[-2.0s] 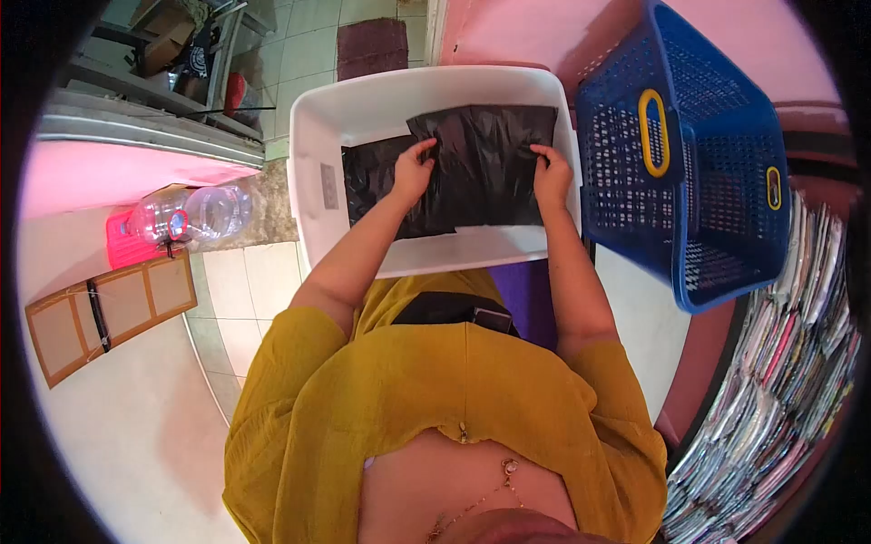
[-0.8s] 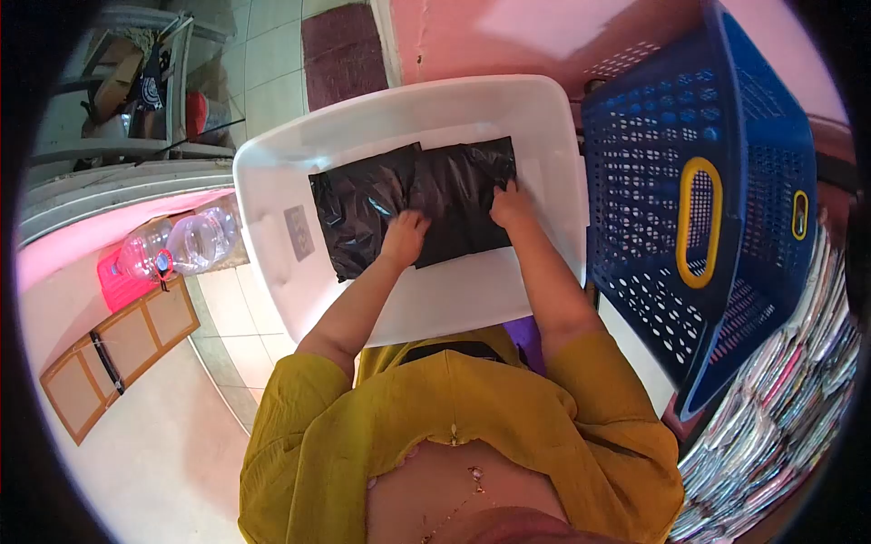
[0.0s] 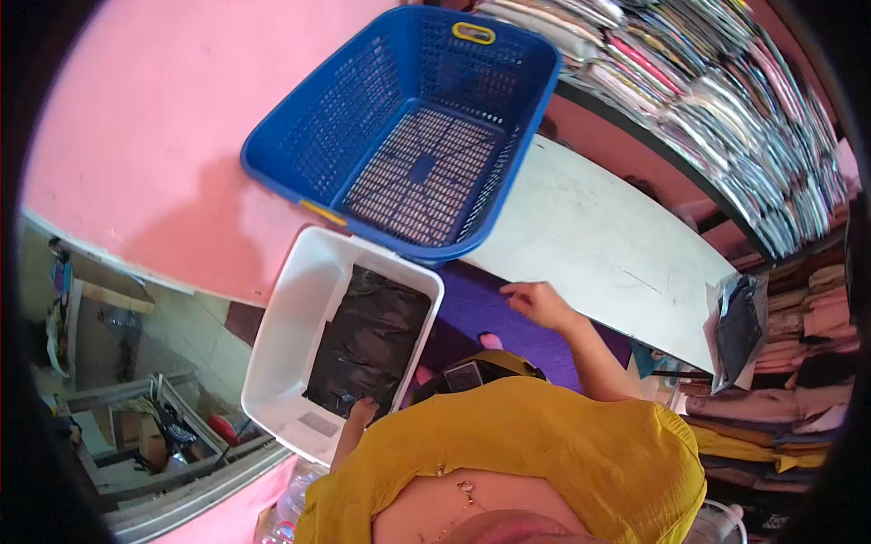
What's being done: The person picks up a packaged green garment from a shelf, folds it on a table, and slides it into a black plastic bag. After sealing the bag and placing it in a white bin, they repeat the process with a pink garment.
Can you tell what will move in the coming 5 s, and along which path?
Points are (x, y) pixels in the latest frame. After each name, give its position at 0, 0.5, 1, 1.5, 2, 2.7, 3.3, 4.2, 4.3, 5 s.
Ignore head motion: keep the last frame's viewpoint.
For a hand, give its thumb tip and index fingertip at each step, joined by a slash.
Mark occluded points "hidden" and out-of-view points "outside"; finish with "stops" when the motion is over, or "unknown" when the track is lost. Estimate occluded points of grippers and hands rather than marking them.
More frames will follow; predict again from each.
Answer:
green garment in clear plastic: hidden hidden hidden hidden hidden (654, 270) (637, 274) (716, 228) (723, 225) (663, 258)
left hand: (382, 407)/(376, 398) (366, 375)/(364, 373) (384, 351)/(377, 342) (444, 358)/(445, 351) (449, 354)/(451, 348) (453, 334)/(457, 329) (512, 325)/(518, 319) (695, 205)/(687, 192) (696, 212)/(694, 200) (626, 299)/(640, 298)
right hand: (511, 305)/(505, 292) (682, 153)/(675, 145) (757, 23)/(758, 23) (772, 54)/(775, 53) (791, 81)/(795, 76) (626, 332)/(638, 307) (651, 317)/(664, 309) (738, 233)/(739, 226) (741, 246)/(743, 236) (678, 325)/(675, 316)

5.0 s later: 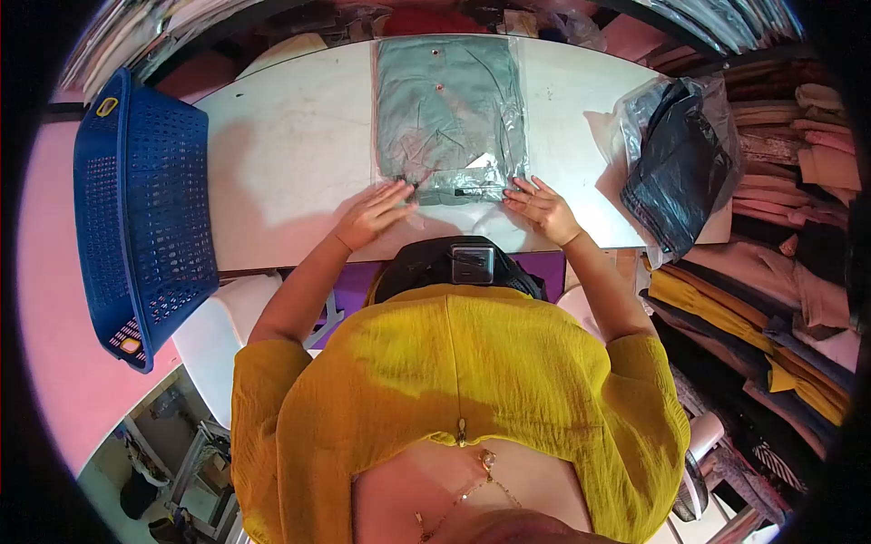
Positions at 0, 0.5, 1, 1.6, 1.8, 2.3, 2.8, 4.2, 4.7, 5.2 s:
green garment in clear plastic: (449, 122) (450, 130) (450, 131) (451, 133) (451, 132) (450, 124) (500, 65) (488, 144) (517, 142) (517, 142)
left hand: (396, 219)/(416, 209) (394, 197)/(397, 198) (386, 183)/(392, 191) (401, 175)/(385, 182) (394, 187)/(414, 170) (389, 177)/(400, 158) (404, 63)/(398, 66) (469, 123)/(457, 83) (474, 131)/(470, 92) (387, 179)/(373, 153)
right hand: (525, 211)/(508, 202) (523, 188)/(518, 188) (527, 181)/(523, 186) (493, 209)/(480, 180) (494, 206)/(483, 174) (505, 199)/(505, 173) (608, 67)/(641, 51) (522, 107)/(534, 83) (559, 148)/(579, 119) (650, 173)/(658, 172)

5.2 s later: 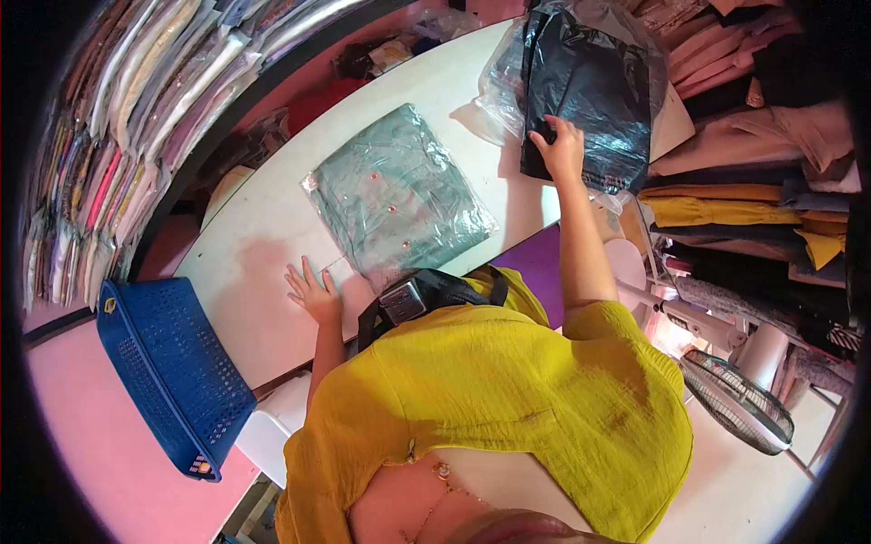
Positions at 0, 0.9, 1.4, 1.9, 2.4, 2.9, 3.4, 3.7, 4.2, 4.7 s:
black plastic mailer bag: (588, 106) (587, 99) (319, 171) (263, 282) (264, 287) (270, 285) (259, 290) (263, 294) (260, 286) (260, 286)
left hand: (324, 272)/(303, 258) (331, 296)/(313, 278) (271, 323)/(269, 310) (228, 328)/(241, 316) (229, 338)/(238, 329) (242, 349)/(231, 341) (273, 346)/(255, 332) stops
right hand: (541, 128)/(549, 122) (544, 81)/(546, 81) (325, 261)/(325, 256) (316, 306)/(294, 295) (320, 307)/(299, 295) (296, 301)/(288, 284) (248, 303)/(234, 286) (222, 273)/(210, 259) (226, 280)/(211, 266) (286, 302)/(260, 288)

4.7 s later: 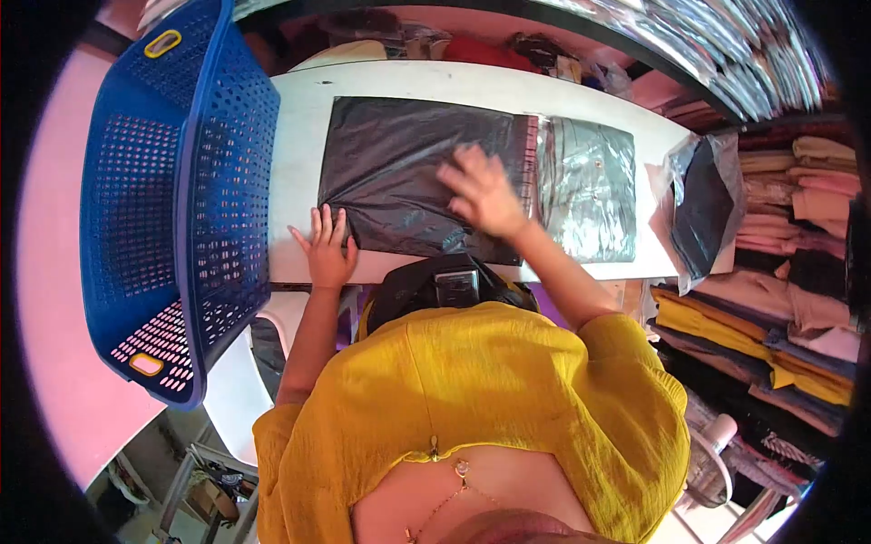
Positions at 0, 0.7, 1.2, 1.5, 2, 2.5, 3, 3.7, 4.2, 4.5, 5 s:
green garment in clear plastic: (585, 189) (585, 189) (585, 189) (592, 195) (573, 154) (577, 173) (575, 166) (585, 167) (604, 179) (606, 191) (541, 250)
black plastic mailer bag: (426, 177) (426, 177) (426, 177) (426, 177) (426, 177) (426, 177) (426, 177) (419, 172) (450, 179) (447, 184) (454, 170)
left hand: (350, 238)/(343, 210) (381, 225)/(383, 205) (488, 222)/(496, 205) (489, 253)/(494, 238) (483, 261)/(481, 250) (579, 220)/(559, 225) (562, 220)/(551, 203) (494, 193)/(472, 171) (483, 227)/(480, 221) (470, 222)/(471, 211) (442, 246)/(466, 200)
right hand: (454, 205)/(446, 170) (594, 221)/(603, 204) (587, 149)/(589, 127) (565, 164)/(556, 140) (613, 152)/(623, 139) (620, 185)/(631, 174) (615, 205)/(621, 174) (607, 222)/(604, 196) (632, 220)/(630, 195) (646, 224)/(639, 201) (603, 236)/(582, 226)

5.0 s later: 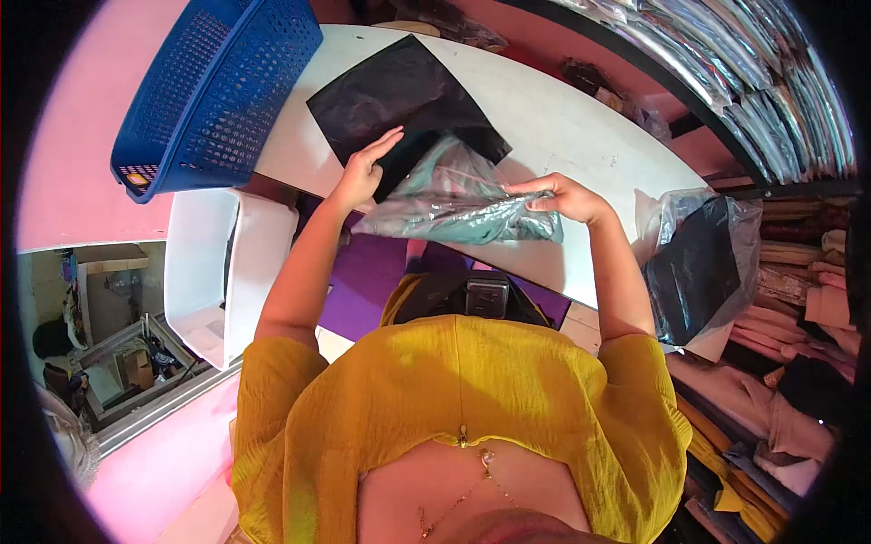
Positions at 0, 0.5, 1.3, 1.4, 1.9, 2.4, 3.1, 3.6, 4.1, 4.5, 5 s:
green garment in clear plastic: (456, 201) (450, 174) (438, 162) (431, 156) (431, 174) (421, 165) (453, 202) (455, 192) (431, 174) (410, 159) (420, 165)
black plastic mailer bag: (404, 112) (394, 106) (397, 102) (392, 101) (383, 114) (402, 114) (413, 161) (435, 125) (397, 99) (421, 88) (441, 119)
left hand: (372, 169)/(402, 135) (385, 169)/(416, 139) (393, 191)/(366, 157) (388, 191)/(370, 152) (366, 204)/(359, 160) (359, 178)/(348, 147) (462, 125)/(461, 121) (418, 205)/(369, 151) (371, 182)/(357, 151) (388, 167)/(365, 141) (394, 188)/(389, 181)
right hand: (530, 212)/(506, 192) (493, 203)/(475, 175) (467, 184)/(456, 152) (454, 175)/(446, 144) (431, 156)/(433, 152) (423, 167)/(423, 155) (465, 202)/(454, 192) (457, 190)/(462, 181) (409, 144)/(408, 134) (424, 134)/(421, 124) (424, 136)/(432, 114)

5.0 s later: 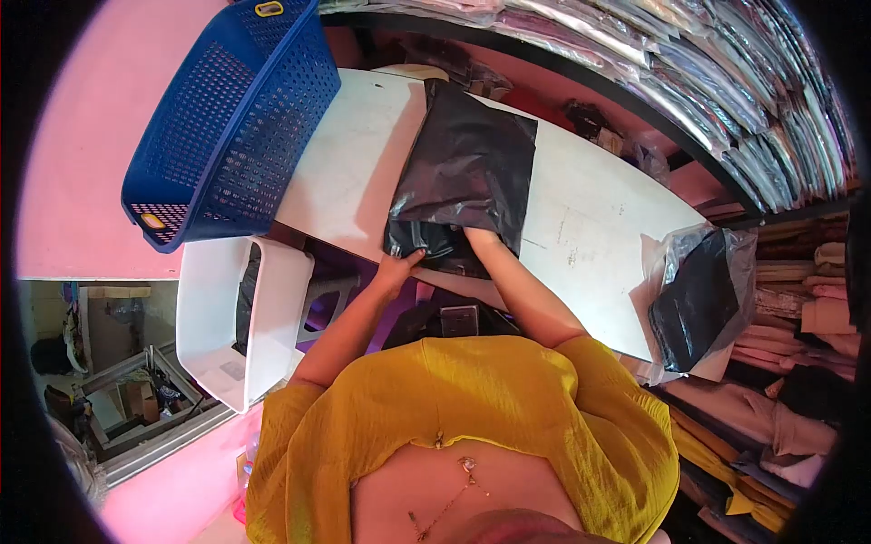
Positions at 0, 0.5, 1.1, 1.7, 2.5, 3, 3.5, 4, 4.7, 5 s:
left hand: (422, 245)/(416, 236) (394, 243)/(388, 225) (393, 249)/(394, 237) (391, 252)/(390, 238) (414, 258)/(422, 228) (418, 213)/(414, 182) (385, 252)/(411, 240) (389, 237)/(391, 235) (393, 221)/(386, 228) (395, 220)/(391, 207)
right hand: (451, 194)/(457, 172) (474, 206)/(486, 191) (480, 217)/(490, 198) (440, 226)/(443, 204) (485, 251)/(481, 223) (492, 213)/(500, 188) (519, 255)/(500, 239) (514, 252)/(519, 262) (473, 262)/(470, 233) (471, 255)/(473, 228)

